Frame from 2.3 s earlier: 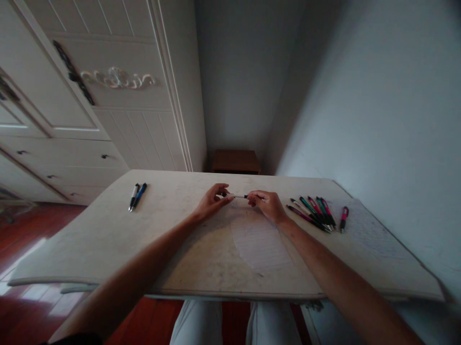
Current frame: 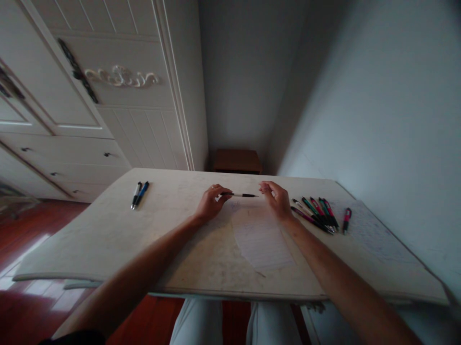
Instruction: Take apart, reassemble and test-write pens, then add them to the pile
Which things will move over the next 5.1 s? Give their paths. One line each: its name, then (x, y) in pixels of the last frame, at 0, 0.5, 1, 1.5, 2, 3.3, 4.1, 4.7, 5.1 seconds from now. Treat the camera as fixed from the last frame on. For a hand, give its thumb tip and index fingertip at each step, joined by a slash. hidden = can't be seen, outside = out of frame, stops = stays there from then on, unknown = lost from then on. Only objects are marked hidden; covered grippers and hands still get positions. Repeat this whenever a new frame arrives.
right hand: (263, 186)/(258, 186) (269, 194)/(273, 199) (260, 194)/(260, 192) (257, 193)/(259, 195) (258, 193)/(256, 190) (255, 195)/(253, 192) (252, 197)/(250, 196) (257, 193)/(255, 193) (258, 192)/(256, 192)

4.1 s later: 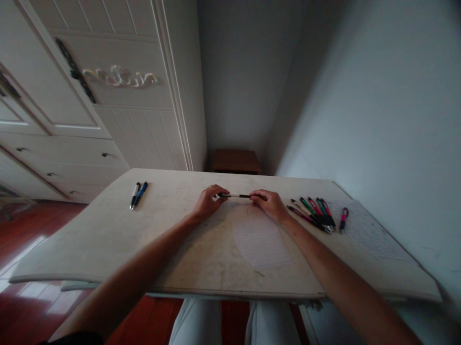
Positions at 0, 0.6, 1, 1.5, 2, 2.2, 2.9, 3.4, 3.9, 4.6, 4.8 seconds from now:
white pen with black grip: (236, 196) (238, 195) (239, 192) (239, 191) (239, 192) (239, 194) (239, 194) (239, 195) (238, 194) (207, 196) (204, 197)
left hand: (227, 198)/(230, 193) (230, 196)/(228, 196) (227, 192)/(227, 197) (226, 190)/(226, 197) (229, 194)/(229, 191) (227, 196)/(229, 195) (230, 196)/(228, 195) (229, 196)/(228, 195) (229, 194)/(227, 193) (203, 170)/(209, 186) (198, 171)/(204, 185)
right hand: (251, 197)/(249, 196) (255, 193)/(253, 193) (256, 192)/(254, 192) (256, 192)/(255, 192) (256, 192)/(255, 193) (256, 192)/(255, 194) (256, 193)/(255, 195) (256, 195)/(253, 198) (255, 194)/(253, 199) (259, 189)/(253, 196) (258, 189)/(253, 197)

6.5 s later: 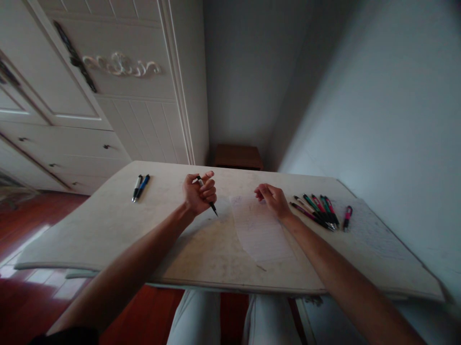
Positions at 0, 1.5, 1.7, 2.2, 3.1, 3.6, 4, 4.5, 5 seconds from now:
white pen with black grip: (207, 196) (199, 187) (208, 185) (234, 197) (267, 195) (262, 198) stops
left hand: (201, 174)/(210, 175) (187, 169)/(197, 170) (199, 170)/(206, 170) (230, 181)/(235, 182) (236, 201)/(240, 198) stops
right hand: (261, 185)/(256, 194) (259, 190)/(256, 198) (256, 191)/(252, 198) (242, 208)/(237, 203) (254, 194)/(251, 198) (248, 202)/(249, 207) (247, 204)/(249, 208) stops

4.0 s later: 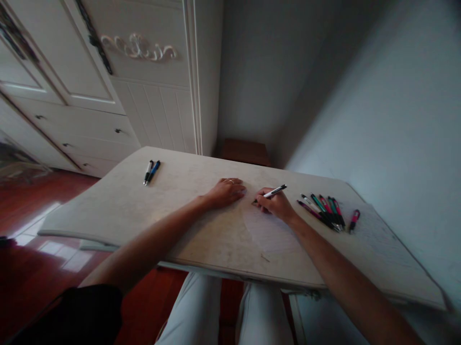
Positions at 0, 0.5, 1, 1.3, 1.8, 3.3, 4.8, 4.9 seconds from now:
white pen with black grip: (270, 194) (269, 195) (268, 196) (268, 196) (269, 195) (269, 198) (275, 188) (277, 185)
right hand: (255, 198)/(256, 201) (255, 198)/(256, 203) (254, 200)/(254, 204) (254, 200)/(254, 204) (254, 202)/(255, 206) (255, 203)/(257, 208) (262, 188)/(266, 201) (266, 184)/(268, 197)

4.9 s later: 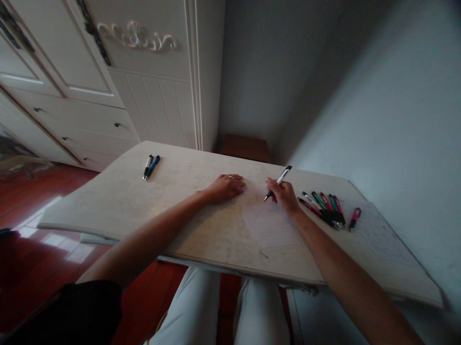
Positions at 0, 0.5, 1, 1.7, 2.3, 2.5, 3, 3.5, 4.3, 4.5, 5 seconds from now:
white pen with black grip: (278, 182) (269, 187) (268, 189) (268, 189) (270, 187) (271, 188) (273, 188) (279, 183) (273, 186) (270, 188) (283, 177)
right hand: (266, 180)/(269, 194) (257, 189)/(257, 195) (256, 191)/(258, 200) (257, 190)/(262, 202) (259, 190)/(267, 201) (260, 190)/(268, 201) (266, 188)/(275, 199) (270, 183)/(275, 194) (259, 187)/(258, 183) (258, 190)/(257, 191) (272, 175)/(273, 173)

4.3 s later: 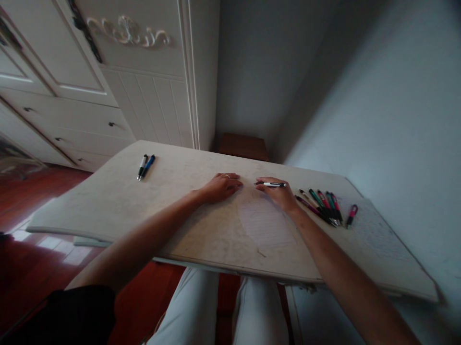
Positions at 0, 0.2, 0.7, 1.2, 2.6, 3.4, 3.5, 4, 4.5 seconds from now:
white pen with black grip: (270, 184) (266, 186) (280, 176) (274, 176) (285, 171) (343, 187) (343, 188) (330, 193) (327, 195)
right hand: (256, 185)/(255, 182) (255, 189)/(254, 190) (269, 173)/(270, 171) (270, 175)/(281, 160) (283, 169)/(284, 165) (341, 185)/(344, 182) (341, 187)/(342, 186) (331, 193)/(329, 195) (335, 193)/(330, 194)

